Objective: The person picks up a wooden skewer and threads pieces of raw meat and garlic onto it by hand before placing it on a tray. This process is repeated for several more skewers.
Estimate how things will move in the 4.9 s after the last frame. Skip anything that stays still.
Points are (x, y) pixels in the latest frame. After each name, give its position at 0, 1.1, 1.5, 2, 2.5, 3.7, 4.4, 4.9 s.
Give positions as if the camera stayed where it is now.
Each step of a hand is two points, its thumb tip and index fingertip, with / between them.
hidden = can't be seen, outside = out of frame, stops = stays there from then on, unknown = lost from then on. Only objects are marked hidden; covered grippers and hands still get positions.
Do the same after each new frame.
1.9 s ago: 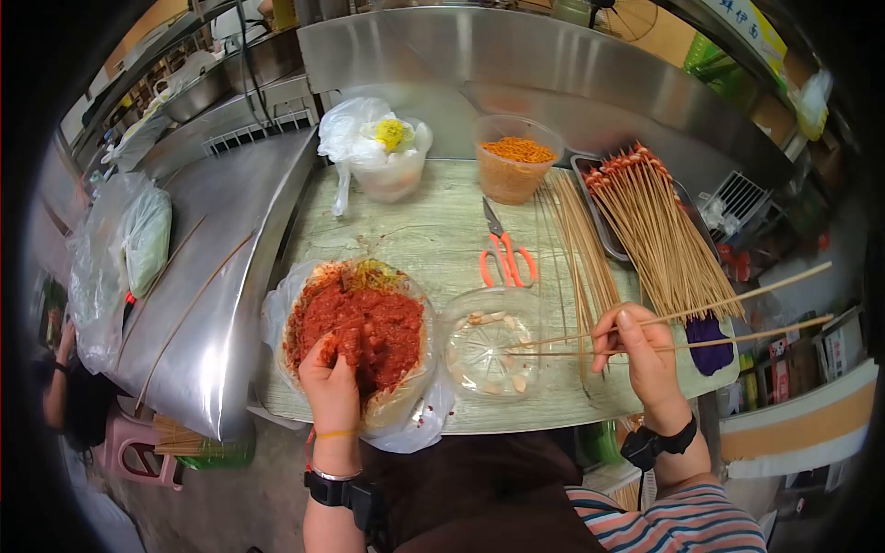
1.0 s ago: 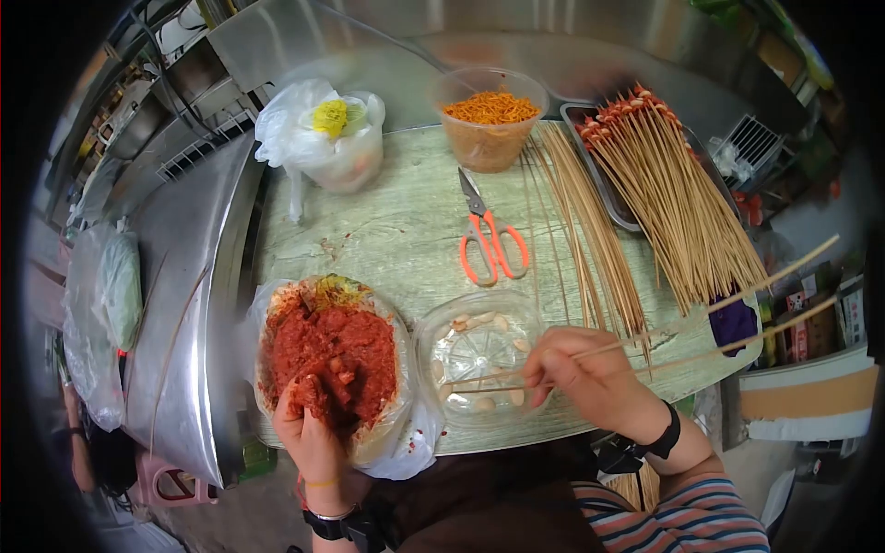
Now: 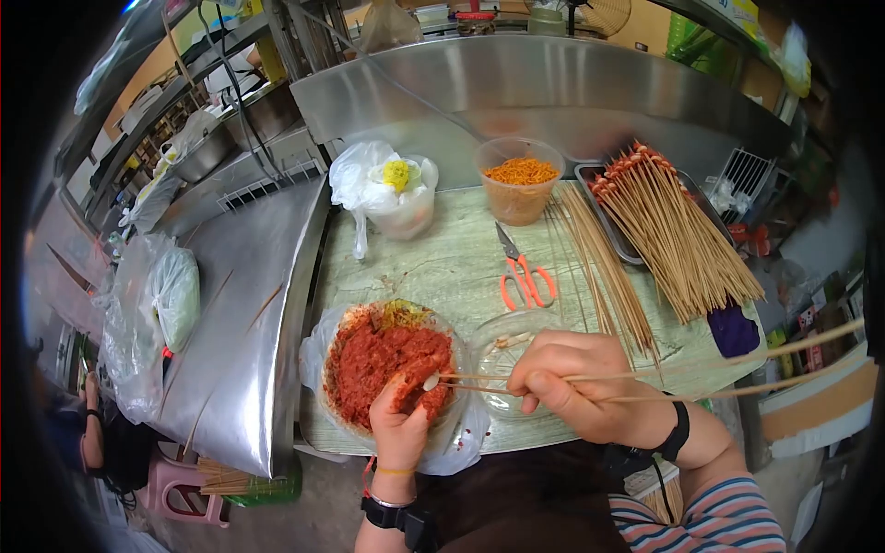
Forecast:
pair of wooden skewers: (647, 386) (596, 432) (574, 441) (557, 463) (565, 462) (531, 453) (590, 366) (662, 225)
piece of red marinated meat: (422, 390) (388, 371) (378, 372) (378, 371) (384, 369) (394, 370) (437, 339) hidden
garlic slice: (431, 382) (381, 366) (379, 366) (376, 365) (382, 364) (394, 364) (430, 335) hidden
left hand: (439, 393)/(432, 364) (379, 372)/(377, 353) (376, 376)/(374, 355) (374, 375)/(371, 358) (379, 375)/(374, 358) (387, 369)/(384, 353) (372, 369)/(365, 344) (375, 370)/(361, 342)
right hand: (531, 382)/(522, 387) (520, 408)/(505, 407) (511, 418)/(491, 417) (484, 438)/(476, 429) (478, 436)/(474, 427) (447, 416)/(443, 407) (568, 363)/(547, 371) (653, 210)/(641, 209)

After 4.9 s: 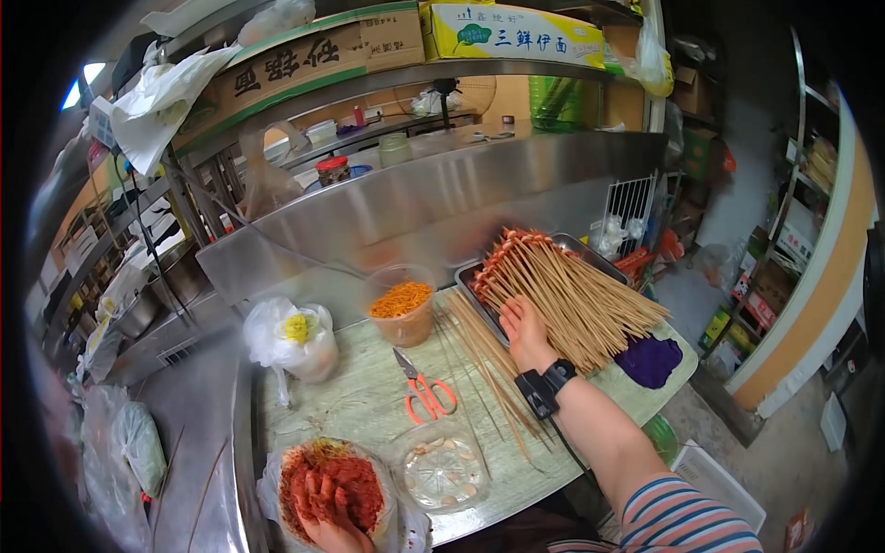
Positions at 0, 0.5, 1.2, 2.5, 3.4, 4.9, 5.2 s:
pair of wooden skewers: hidden hidden (486, 353) (496, 452) (499, 450) (494, 427) (459, 476)
piece of red marinated meat: hidden hidden hidden (339, 514) (292, 511) (332, 504) (342, 511)
garlic slice: hidden hidden hidden hidden hidden (383, 471) (325, 489)
left hand: (311, 498)/(296, 478) (318, 495)/(301, 480) (319, 497)/(303, 482) (359, 530)/(354, 517) (305, 502)/(304, 499) (332, 498)/(337, 491) (338, 507)/(337, 499)
right hand: (522, 296)/(515, 297) (479, 366)/(488, 360) (483, 328)/(486, 336) (465, 444)/(462, 461) (463, 444)/(461, 460) (488, 407)/(475, 437) (433, 470)/(424, 481)

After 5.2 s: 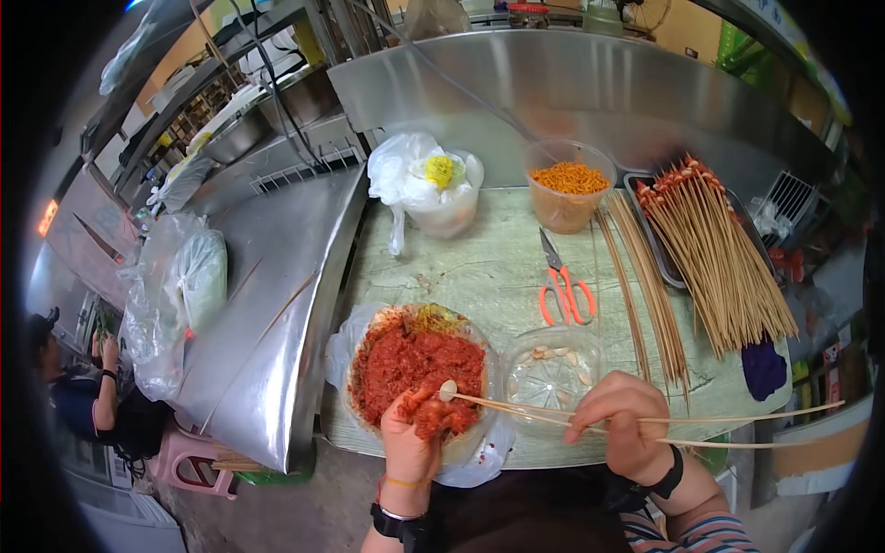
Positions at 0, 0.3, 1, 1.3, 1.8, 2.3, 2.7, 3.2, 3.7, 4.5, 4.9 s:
pair of wooden skewers: (640, 429) (641, 440) (659, 443) (662, 419) (664, 429) (659, 402) (686, 426) (657, 429) (665, 421) (675, 425) (662, 440)
garlic slice: (448, 391) (433, 396) (449, 412) (453, 414) (455, 414) (454, 405) (439, 390) (445, 403) (450, 408) (455, 410) (434, 395)
left hand: (431, 402)/(433, 391) (436, 396)/(431, 380) (455, 406)/(446, 385) (457, 406)/(451, 391) (457, 407)/(453, 388) (461, 408)/(456, 387) (440, 396)/(434, 383) (430, 398)/(435, 387) (428, 399)/(437, 388) (440, 404)/(442, 394) (424, 396)/(422, 376)
right hand: (621, 412)/(585, 417) (621, 428)/(586, 425) (621, 423)/(591, 426) (624, 398)/(591, 412) (625, 410)/(593, 419) (650, 379)/(612, 398) (681, 397)/(640, 413) (602, 409)/(576, 420) (608, 401)/(581, 419) (602, 410)/(581, 424) (610, 421)/(587, 429)

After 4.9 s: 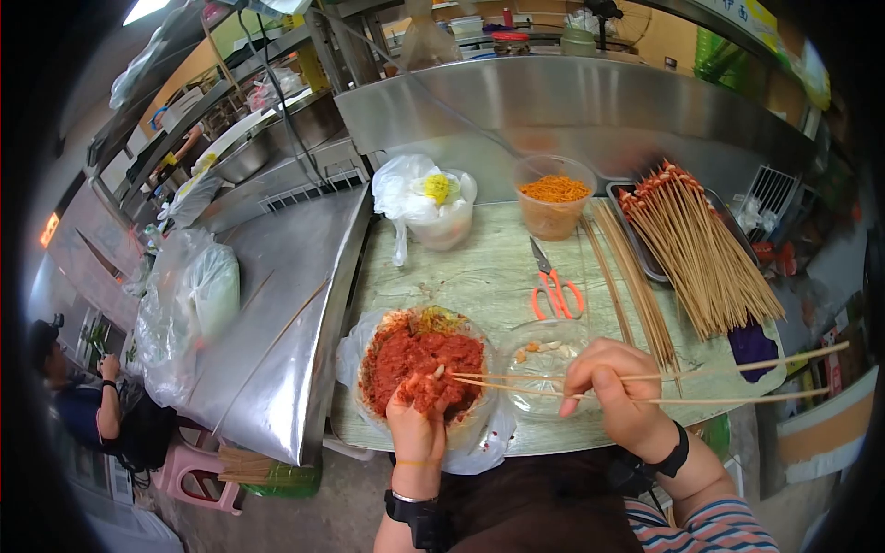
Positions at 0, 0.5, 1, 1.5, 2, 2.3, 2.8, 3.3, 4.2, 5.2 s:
pair of wooden skewers: (640, 388) (614, 430) (588, 453) (581, 456) (582, 458) (578, 462) (562, 458) (635, 347) (684, 249) hidden
piece of red marinated meat: (433, 380) (423, 375) (416, 374) (415, 373) (417, 375) (419, 377) (432, 379) (503, 287) hidden hidden
garlic slice: (440, 371) (423, 368) (418, 368) (415, 368) (416, 369) (418, 371) (456, 330) (498, 283) hidden hidden
left hand: (430, 381)/(428, 364) (412, 379)/(411, 360) (411, 380)/(409, 361) (409, 381)/(409, 365) (411, 381)/(412, 365) (419, 381)/(411, 366) (427, 384)/(419, 369) (397, 370)/(384, 347) (421, 375)/(397, 352) (420, 374)/(408, 355)
right hand: (591, 372)/(573, 385) (555, 408)/(543, 411) (532, 435)/(524, 427) (532, 447)/(520, 433) (519, 443)/(514, 432) (513, 439)/(511, 428) (498, 426)/(497, 418) (640, 345)/(622, 345) (678, 231)/(665, 230) (659, 240)/(654, 250)

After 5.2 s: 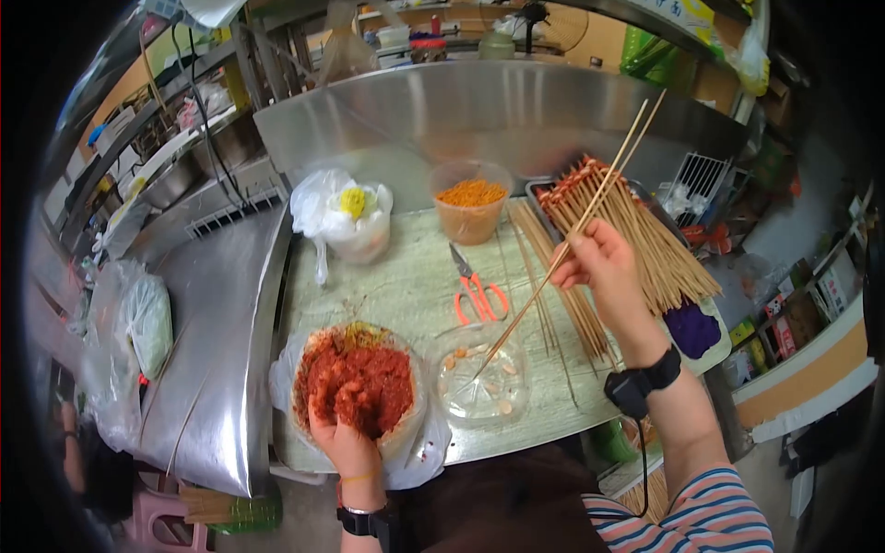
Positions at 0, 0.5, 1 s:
pair of wooden skewers: (573, 241) (581, 352) (578, 357)
left hand: (348, 392)/(334, 374) (304, 398)/(293, 374) (371, 401)/(367, 389)
right hand: (575, 233)/(571, 244) (517, 363)/(515, 373) (564, 339)/(549, 359)

